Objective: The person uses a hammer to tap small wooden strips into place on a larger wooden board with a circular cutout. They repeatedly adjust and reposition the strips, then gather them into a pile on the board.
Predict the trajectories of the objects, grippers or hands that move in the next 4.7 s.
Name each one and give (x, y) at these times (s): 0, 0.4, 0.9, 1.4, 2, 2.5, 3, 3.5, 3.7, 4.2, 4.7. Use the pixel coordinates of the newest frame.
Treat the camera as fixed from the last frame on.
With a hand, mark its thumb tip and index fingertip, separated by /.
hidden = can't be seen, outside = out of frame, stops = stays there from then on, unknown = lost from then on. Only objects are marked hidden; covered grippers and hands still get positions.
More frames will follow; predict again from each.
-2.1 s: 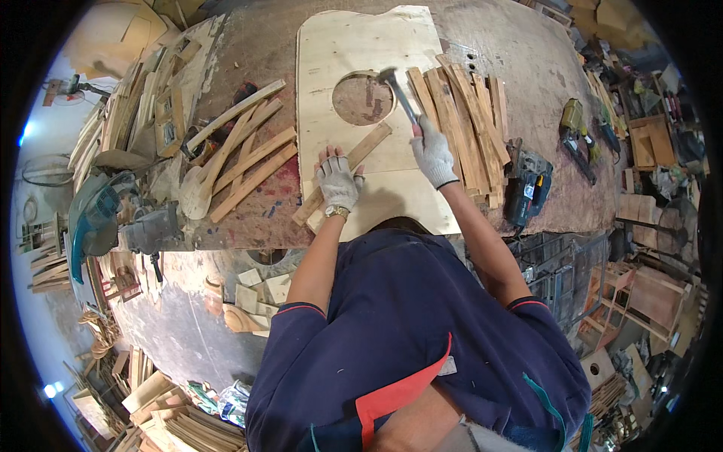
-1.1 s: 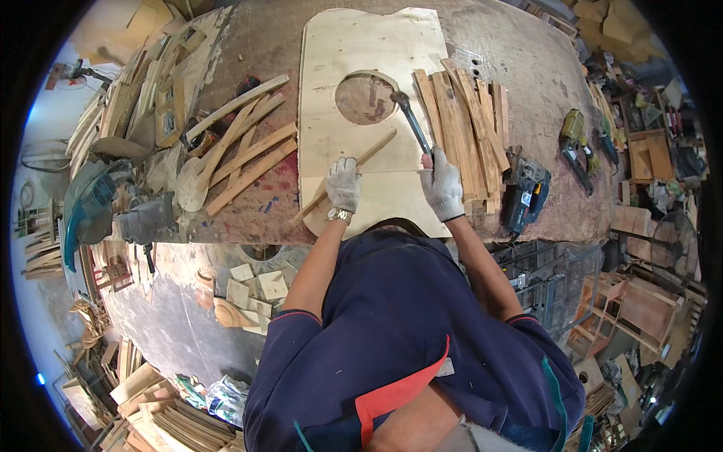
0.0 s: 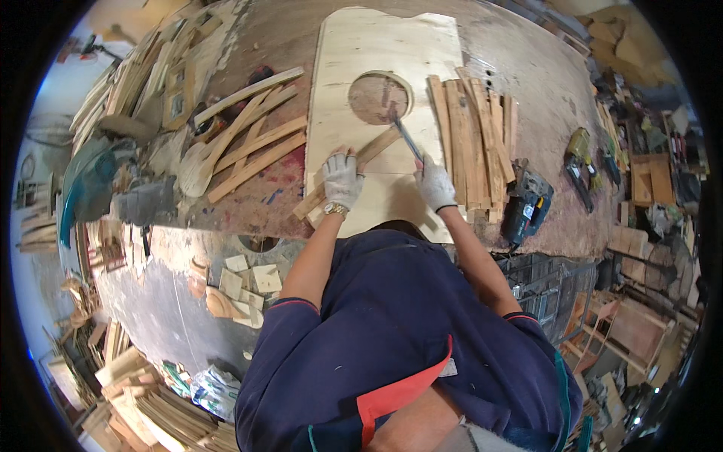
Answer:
claw hammer: (407, 138) (434, 163) (418, 169) (327, 192) (353, 168) (399, 164) (418, 151) (420, 160) (421, 160) (428, 154) (391, 155)
brown wooden strip: (347, 171) (340, 171) (368, 161) (366, 162) (364, 160) (367, 158) (470, 129) (474, 140) stops
light tan wooden strip: (261, 142) (261, 142) (261, 142) (261, 142) (261, 142) (261, 142) (261, 142) (259, 144) (268, 129) (362, 173) (364, 172)
left hand: (363, 167)/(353, 150) (354, 171)/(345, 163) (319, 156)/(302, 151) (301, 170)/(284, 167) (296, 171)/(279, 168) (324, 181)/(313, 173) (432, 168)/(426, 154) (261, 150)/(254, 136) (271, 141)/(265, 128) (378, 174)/(365, 154) (380, 176)/(362, 149)
right hand: (421, 164)/(425, 163) (433, 185)/(429, 196) (423, 194)/(426, 197) (357, 200)/(365, 193) (374, 189)/(383, 186) (408, 186)/(408, 196) (421, 188)/(416, 189) (424, 181)/(421, 195) (424, 182)/(422, 196) (432, 182)/(431, 191) (409, 187)/(417, 185)

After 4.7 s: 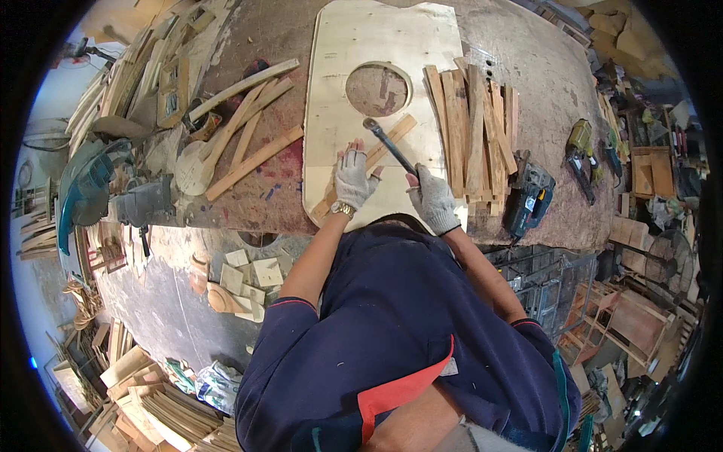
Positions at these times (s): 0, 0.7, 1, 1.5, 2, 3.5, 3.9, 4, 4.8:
claw hammer: (391, 147) (373, 201) (389, 194) (369, 167) (367, 176) (421, 147) (421, 147) (415, 147) (414, 153)
light tan wooden strip: (364, 165) (367, 164) (370, 160) (364, 150) (366, 149) (328, 161) (319, 175) (318, 174) (341, 180)
left hand: (380, 168)/(361, 141) (327, 167)/(313, 154) (343, 174)/(329, 169) (341, 190)/(337, 187) (345, 190)/(338, 188) (336, 175)/(332, 176) (350, 180)/(340, 176) (344, 176)/(333, 168) (363, 170)/(347, 147)
right hand: (410, 180)/(418, 178) (398, 210)/(404, 198) (410, 205)/(418, 199) (389, 191)/(395, 182) (388, 192)/(395, 187) (423, 172)/(419, 185) (422, 172)/(419, 182) (421, 172)/(418, 183) (423, 175)/(426, 181)

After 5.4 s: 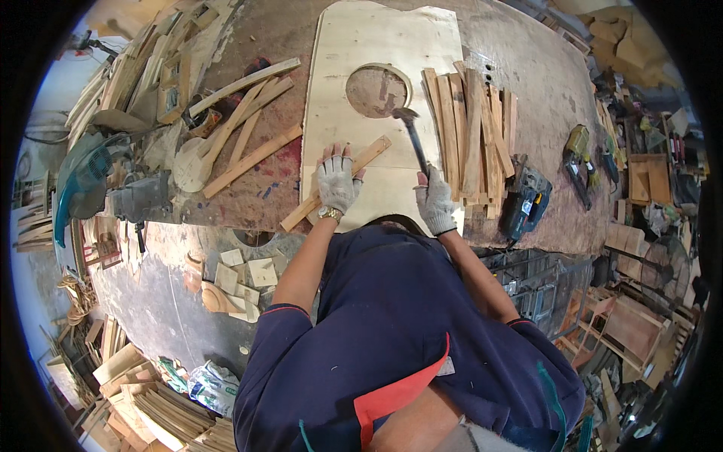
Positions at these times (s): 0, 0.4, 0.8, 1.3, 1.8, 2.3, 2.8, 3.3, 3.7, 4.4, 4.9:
claw hammer: (415, 140) (422, 125) (414, 118) (399, 154) (405, 153) (414, 154) (413, 153) (418, 143) (390, 148) (346, 166) (342, 166)
light tan wooden strip: (337, 182) (336, 182) (338, 182) (336, 184) (364, 157) (477, 130) stops
orange-tan wooden strip: (252, 159) (252, 159) (252, 159) (252, 159) (252, 159) (252, 159) (279, 162) (345, 173) stops
left hand: (362, 172)/(346, 147) (362, 172)/(346, 148) (362, 173)/(346, 149) (361, 175)/(345, 150) (373, 154)/(362, 151) (351, 131)/(340, 118) (290, 161)/(281, 152) (371, 168)/(358, 143) (322, 162)/(303, 148) (312, 164)/(295, 152) (313, 166)/(296, 153)
right hand: (416, 177)/(423, 177) (426, 159)/(429, 167) (423, 149)/(430, 159) (410, 175)/(417, 179) (407, 178)/(406, 188) (413, 177)/(411, 189) (413, 176)/(411, 188) (420, 173)/(425, 175) (402, 179)/(411, 177) (367, 190)/(373, 180) (370, 190)/(379, 184)

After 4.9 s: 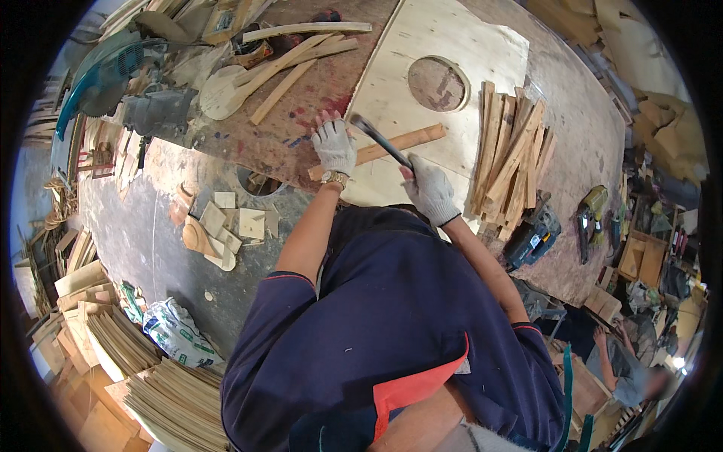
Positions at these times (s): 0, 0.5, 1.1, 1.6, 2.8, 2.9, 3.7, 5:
claw hammer: (382, 141) (434, 159) (459, 179) (459, 162) (457, 160) (456, 158) (457, 161) (503, 211)
orange-tan wooden strip: (378, 150) (384, 145) (494, 140) (524, 145) stops
curved tan wooden strip: (279, 64) (279, 64) (279, 64) (282, 60) (381, 124) (384, 122) (377, 145) (476, 135)
grey-brown wooden strip: (314, 53) (314, 53) (314, 53) (311, 57) (376, 105) (378, 104) (353, 131) (353, 131)
left hand: (346, 131)/(334, 113) (359, 161)/(352, 146) (488, 151)/(483, 137) (304, 70)/(288, 62) (369, 116)/(377, 112) (370, 114)/(378, 110) (384, 153)/(374, 132) (456, 113)/(466, 120)
right hand: (402, 173)/(411, 171) (435, 182)/(429, 189) (448, 180)/(438, 187) (451, 180)/(442, 193) (448, 177)/(439, 192) (448, 177)/(439, 191) (457, 191)/(459, 195) (487, 230)/(472, 236)

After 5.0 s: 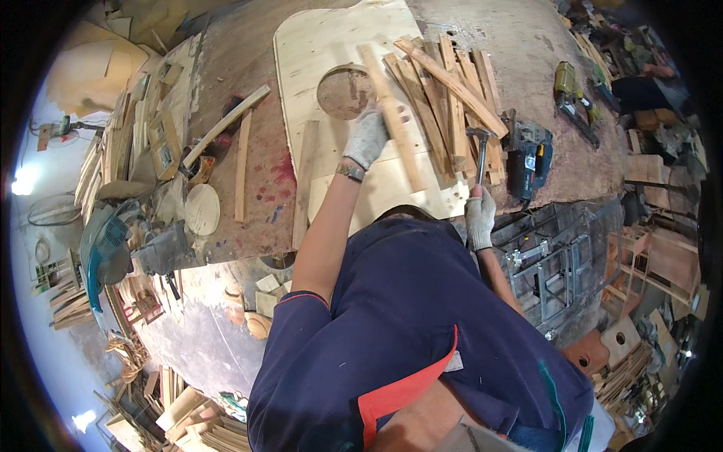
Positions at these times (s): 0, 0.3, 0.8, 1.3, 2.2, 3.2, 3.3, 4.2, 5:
claw hammer: (481, 158) (494, 168) (465, 142) (451, 112) (413, 150) (400, 131) (402, 121) (407, 127) (418, 156)
curved tan wooden strip: (393, 118) (459, 106) (459, 106) hidden hidden hidden hidden hidden hidden
grey-brown wooden strip: (304, 184) (304, 184) (306, 174) (353, 180) (354, 179) (348, 173) (348, 171) (353, 177) (356, 185)
left hand: (377, 107)/(391, 105) (377, 130)/(367, 118) (314, 192)/(297, 185) (371, 183)/(349, 158) (372, 182)/(350, 158) (351, 169)/(348, 163) (351, 168)/(347, 163) (361, 177)/(353, 166) (374, 193)/(363, 168)
right hand: (476, 186)/(470, 199) (483, 195)/(477, 203) (463, 166)/(460, 176) (450, 151)/(449, 155) (423, 167)/(430, 168) (414, 153)/(419, 158) (414, 148)/(420, 155) (420, 153)/(427, 157) (428, 177)/(432, 183)

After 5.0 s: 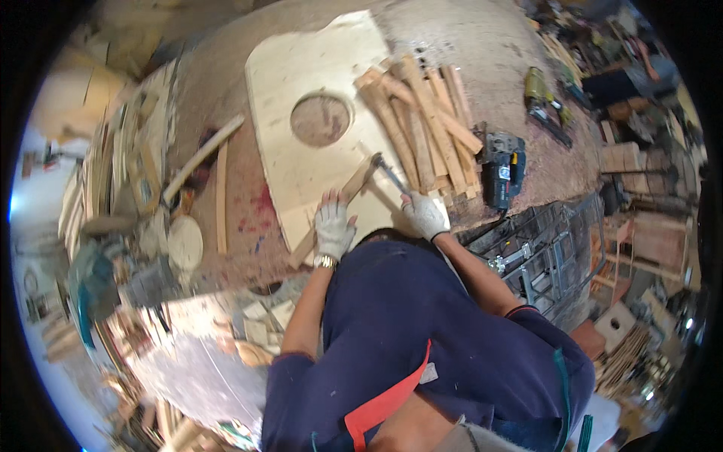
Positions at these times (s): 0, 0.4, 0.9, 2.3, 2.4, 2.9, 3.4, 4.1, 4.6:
claw hammer: (392, 176) (390, 176) (391, 178) (400, 176) (399, 175) (395, 178) (404, 181) (405, 180) (400, 142)
grey-brown wooden strip: (334, 210) (319, 166) (428, 120) stops
pinkish tan wooden strip: (223, 195) (223, 195) (223, 195) (289, 201) (293, 198) (410, 120) stops
pale curved wooden strip: (200, 156) (200, 156) (200, 156) (200, 156) (200, 156) (200, 156) (207, 154) (282, 178) (320, 210)
left hand: (352, 216)/(339, 193) (328, 184)/(323, 170) (369, 145)/(347, 128) (279, 199)/(279, 189) (282, 195)/(281, 185) (342, 142)/(346, 134) (215, 174)/(198, 166) (272, 200)/(260, 195) (345, 205)/(315, 186)
right hand: (404, 197)/(409, 202) (398, 198)/(398, 206) (401, 199)/(399, 210) (409, 198)/(412, 207) (408, 196)/(411, 205) (407, 197)/(408, 208) (411, 201)/(415, 212) (412, 201)/(415, 212) (402, 178)/(407, 183)

